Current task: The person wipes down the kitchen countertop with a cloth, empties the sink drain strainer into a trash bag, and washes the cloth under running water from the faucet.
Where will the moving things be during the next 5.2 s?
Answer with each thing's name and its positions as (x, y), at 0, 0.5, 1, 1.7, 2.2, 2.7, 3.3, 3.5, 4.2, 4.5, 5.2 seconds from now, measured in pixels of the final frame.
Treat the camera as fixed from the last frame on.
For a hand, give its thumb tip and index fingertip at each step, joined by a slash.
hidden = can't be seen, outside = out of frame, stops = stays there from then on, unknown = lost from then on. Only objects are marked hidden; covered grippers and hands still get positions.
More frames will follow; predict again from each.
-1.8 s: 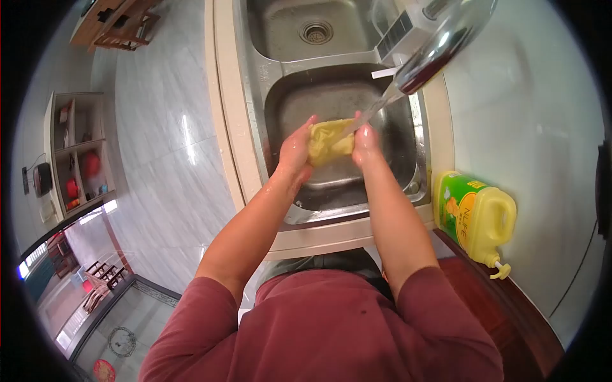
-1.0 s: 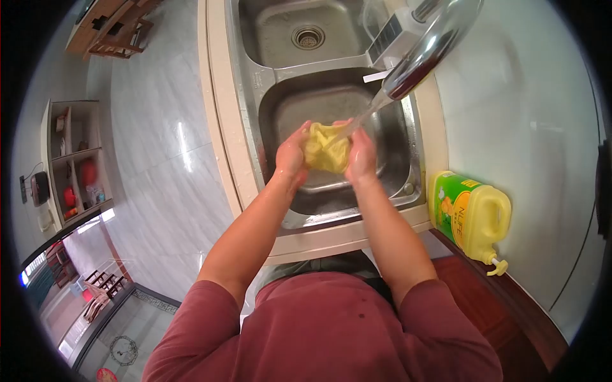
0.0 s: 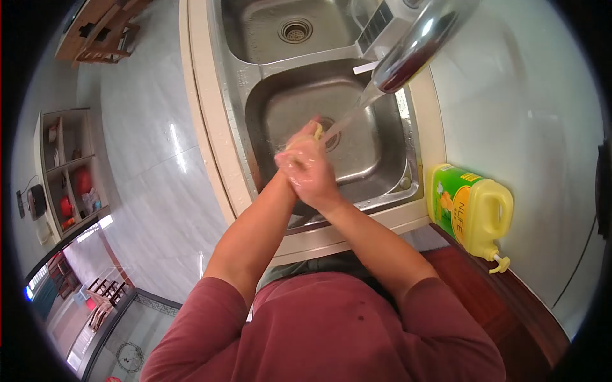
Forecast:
yellow cloth: (317, 133) (321, 147) (310, 147) (315, 148) (315, 134) (317, 143) (318, 140) (308, 153) (313, 135) (318, 142) (318, 148)
left hand: (313, 130)/(319, 125) (295, 127)/(296, 118) (303, 128)/(312, 128) (315, 131)/(322, 128) (310, 124)/(319, 118) (291, 129)/(281, 117) (297, 128)/(290, 115) (304, 127)/(308, 115) (309, 131)/(310, 117) (303, 130)/(294, 116) (301, 131)/(301, 122)
right hand: (295, 153)/(294, 148) (344, 122)/(329, 126) (311, 108)/(315, 118) (312, 116)/(315, 123) (300, 149)/(302, 141) (343, 123)/(329, 119) (340, 110)/(328, 113) (318, 138)/(309, 134) (301, 149)/(302, 143) (340, 111)/(333, 117) (341, 127)/(325, 127)

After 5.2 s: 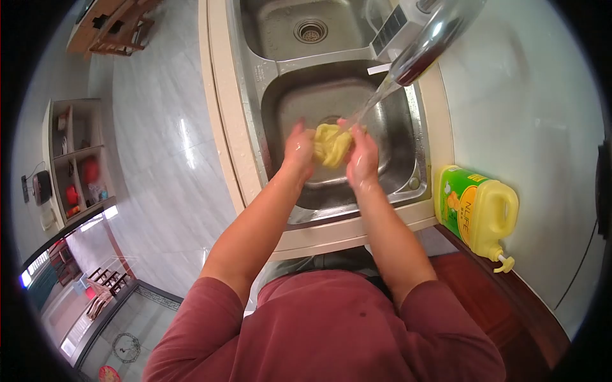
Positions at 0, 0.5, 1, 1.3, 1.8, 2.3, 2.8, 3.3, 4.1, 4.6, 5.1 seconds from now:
yellow cloth: (331, 144) (340, 139) (333, 129) (341, 131) (335, 132) (330, 132) (343, 130) (334, 133) (326, 146) (312, 154) (337, 148)
left hand: (315, 128)/(315, 119) (319, 125)/(317, 115) (346, 145)/(342, 124) (317, 134)/(316, 130) (330, 131)/(332, 114) (315, 121)/(318, 105) (317, 136)/(315, 117) (335, 118)/(338, 109) (328, 132)/(335, 134) (332, 130)/(335, 124) (324, 125)/(329, 119)
right hand: (354, 125)/(339, 124) (358, 111)/(359, 115) (357, 120)/(346, 114) (380, 113)/(385, 118) (313, 119)/(330, 115) (346, 138)/(346, 130) (370, 126)/(367, 120) (338, 113)/(323, 121) (327, 116)/(334, 122) (310, 145)/(314, 144) (352, 129)/(345, 128)

